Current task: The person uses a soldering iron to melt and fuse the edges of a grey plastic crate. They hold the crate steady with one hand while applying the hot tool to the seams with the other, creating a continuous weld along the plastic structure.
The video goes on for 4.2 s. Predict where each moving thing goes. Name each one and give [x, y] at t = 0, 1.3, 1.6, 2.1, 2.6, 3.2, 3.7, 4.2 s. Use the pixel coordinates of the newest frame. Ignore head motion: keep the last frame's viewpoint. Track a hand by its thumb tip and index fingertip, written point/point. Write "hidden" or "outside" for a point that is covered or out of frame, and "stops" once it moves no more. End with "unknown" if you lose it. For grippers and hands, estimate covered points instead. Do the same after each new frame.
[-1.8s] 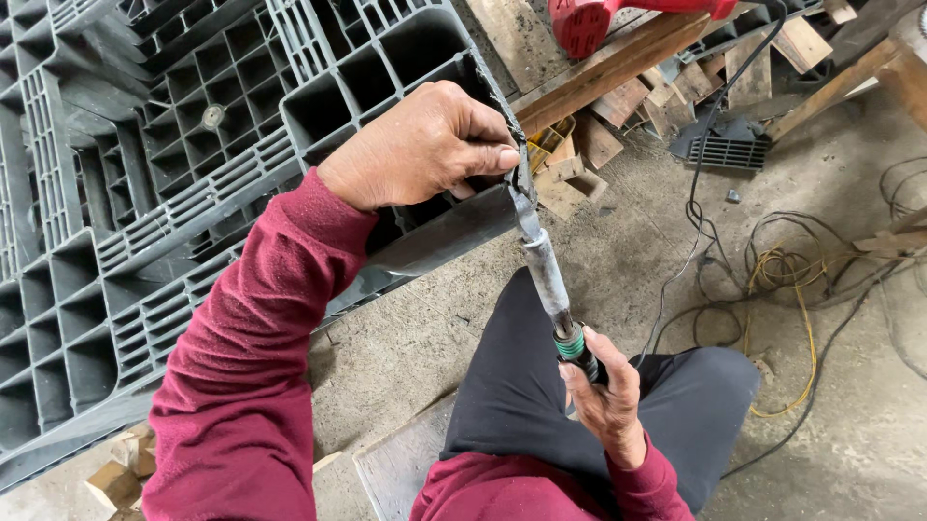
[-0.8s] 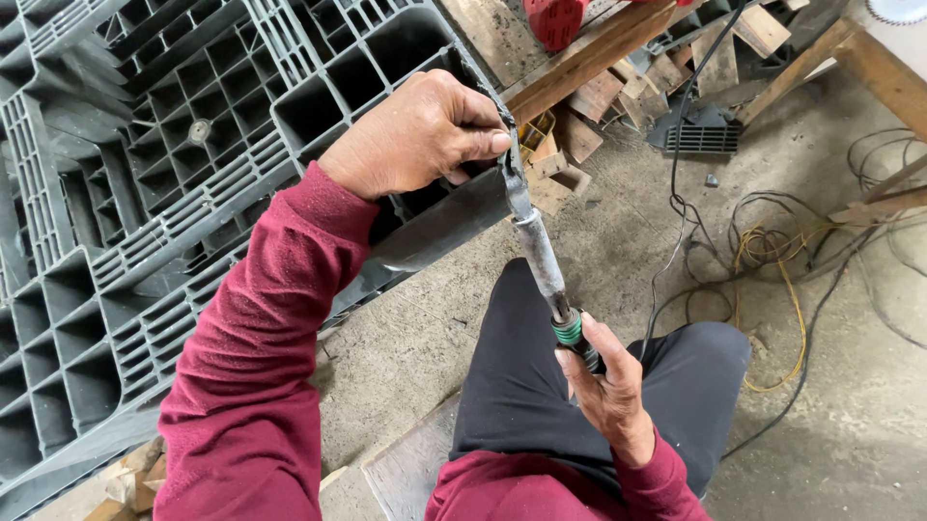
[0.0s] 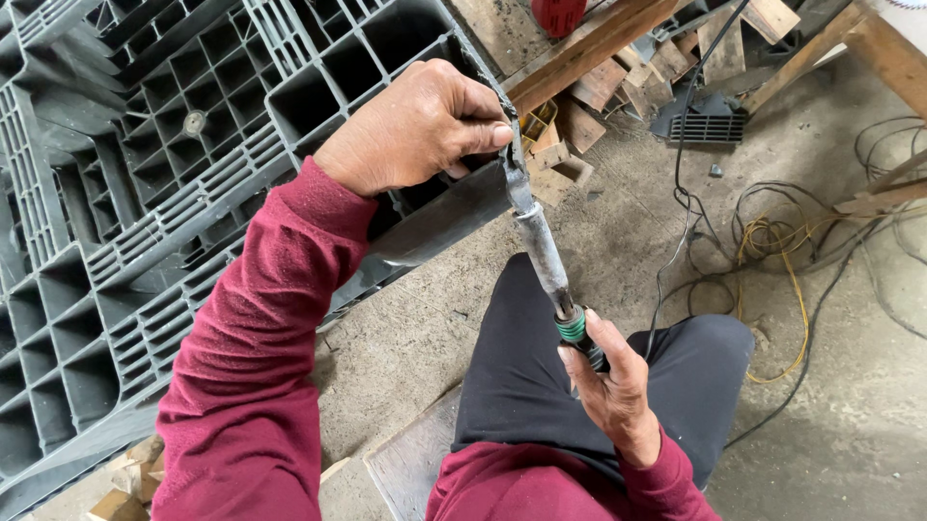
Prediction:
right hand: [565, 353]/[590, 317] [568, 353]/[589, 316] [575, 359]/[592, 322] [570, 358]/[589, 320] [567, 355]/[586, 319] [571, 346]/[583, 305] [564, 338]/[565, 295] [561, 337]/[568, 291]

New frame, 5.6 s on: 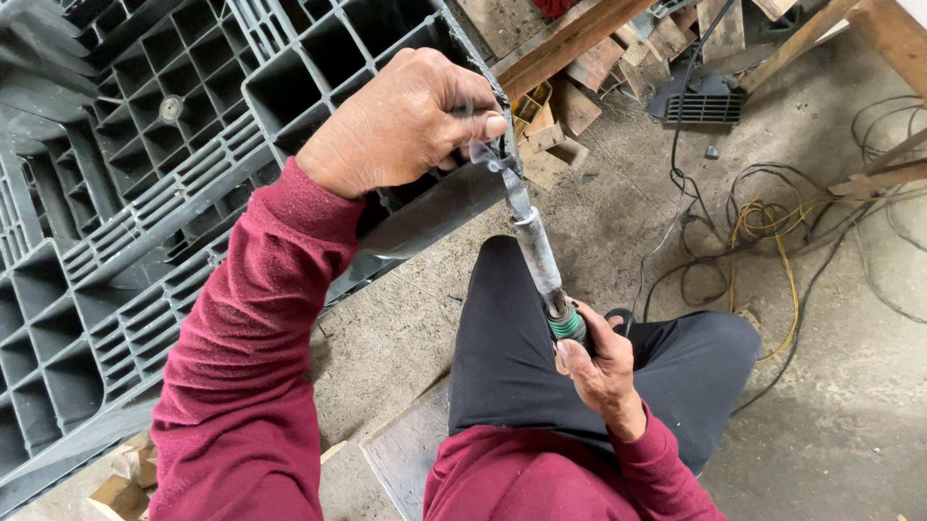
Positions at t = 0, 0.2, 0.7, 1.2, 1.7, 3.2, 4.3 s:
left hand: [504, 123]/[494, 133] [507, 123]/[495, 131] [504, 124]/[488, 135] [506, 124]/[489, 135] [507, 123]/[494, 133] [499, 120]/[491, 108] [506, 118]/[502, 117]

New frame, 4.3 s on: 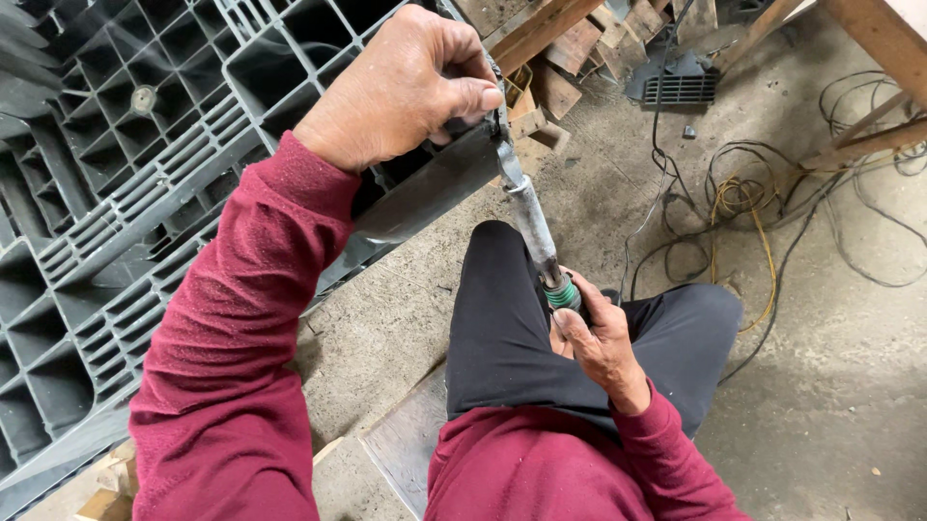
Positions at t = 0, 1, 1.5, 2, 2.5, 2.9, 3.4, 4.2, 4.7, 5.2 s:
soldering iron with green and black handle: [543, 252] [542, 256] [539, 253] [540, 252] [555, 268] [550, 262] [539, 257] [550, 264] [541, 260] [526, 262]
left hand: [495, 93]/[490, 93] [493, 92]/[491, 95] [505, 93]/[497, 99] [513, 94]/[505, 96] [508, 89]/[500, 91] [512, 93]/[503, 98] [514, 90]/[506, 95] stops
right hand: [559, 312]/[560, 271] [557, 314]/[564, 271] [558, 302]/[561, 258] [558, 300]/[561, 257] [573, 316]/[571, 280] [565, 312]/[566, 275] [552, 308]/[558, 268] [562, 317]/[567, 278] [552, 308]/[559, 273] [537, 316]/[541, 277]

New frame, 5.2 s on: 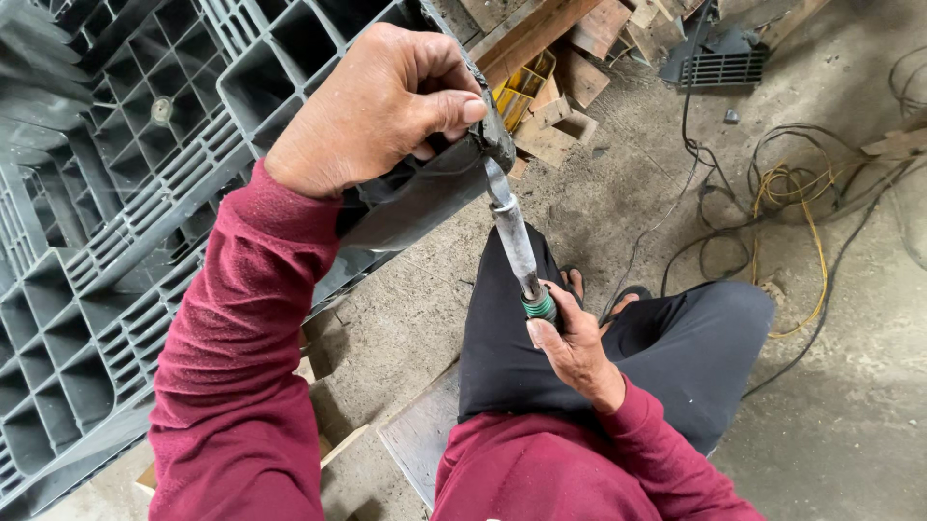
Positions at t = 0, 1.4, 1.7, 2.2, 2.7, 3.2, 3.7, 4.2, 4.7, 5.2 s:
soldering iron with green and black handle: [524, 268] [550, 267] [547, 263] [543, 263] [547, 263] [554, 271] [551, 266] [539, 261] stops
left hand: [481, 102]/[474, 105] [463, 137]/[483, 109] [443, 163]/[476, 108] [460, 157]/[481, 106] [462, 159]/[488, 109] [460, 158]/[483, 109] [461, 158]/[484, 111] [460, 157]/[482, 108] [456, 166]/[476, 115] [463, 164]/[485, 118]
right hand: [534, 323]/[540, 283] [560, 323]/[564, 290] [559, 322]/[563, 286] [552, 321]/[558, 283] [553, 321]/[561, 283] [561, 324]/[564, 290] [561, 323]/[566, 287] [545, 317]/[552, 281] [550, 309]/[556, 275] [554, 306]/[556, 267]

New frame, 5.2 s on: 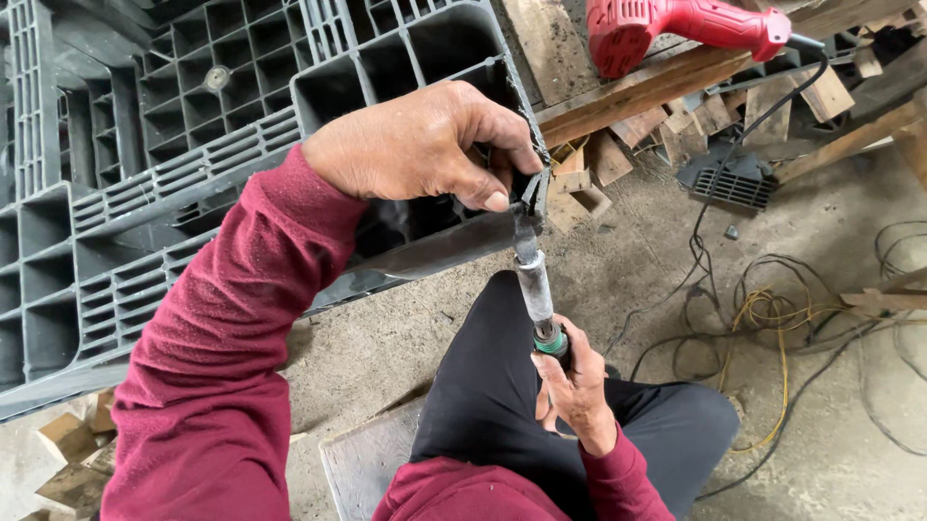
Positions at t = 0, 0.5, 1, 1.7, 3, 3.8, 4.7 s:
soldering iron with green and black handle: [540, 311] [540, 311] [552, 321] [539, 311] [536, 309] [545, 312] [568, 304]
left hand: [504, 207]/[534, 171] [504, 209]/[532, 173] [504, 206]/[533, 167] [505, 208]/[536, 169] [512, 204]/[542, 167] [510, 200]/[539, 165] [497, 158]/[527, 156]
right hand: [539, 355]/[551, 318] [538, 359]/[547, 319] [549, 370]/[555, 339] [534, 360]/[546, 327] [528, 356]/[539, 325] [539, 360]/[549, 329] [566, 364]/[582, 330]

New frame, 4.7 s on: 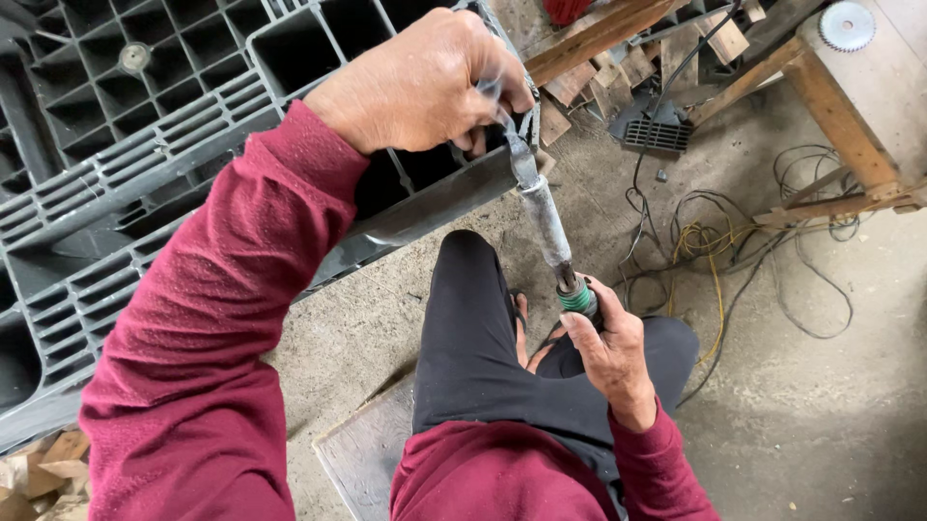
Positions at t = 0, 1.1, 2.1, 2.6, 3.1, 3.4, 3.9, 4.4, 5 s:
soldering iron with green and black handle: [559, 256] [542, 283] [547, 282] [535, 280] [533, 279] [531, 277] [537, 273] [536, 277] [543, 278]
left hand: [492, 107]/[521, 103] [509, 164]/[547, 113] [509, 158]/[545, 111] [517, 145]/[541, 117] [522, 149]/[545, 118] [526, 148]/[547, 117] [521, 151]/[544, 119] stops
right hand: [568, 313]/[576, 278] [545, 331]/[548, 301] [544, 355]/[544, 308] [570, 326]/[515, 331] [569, 324]/[517, 331] [566, 322]/[512, 324] [574, 326]/[533, 313] [564, 331]/[530, 310] [572, 329]/[538, 307]

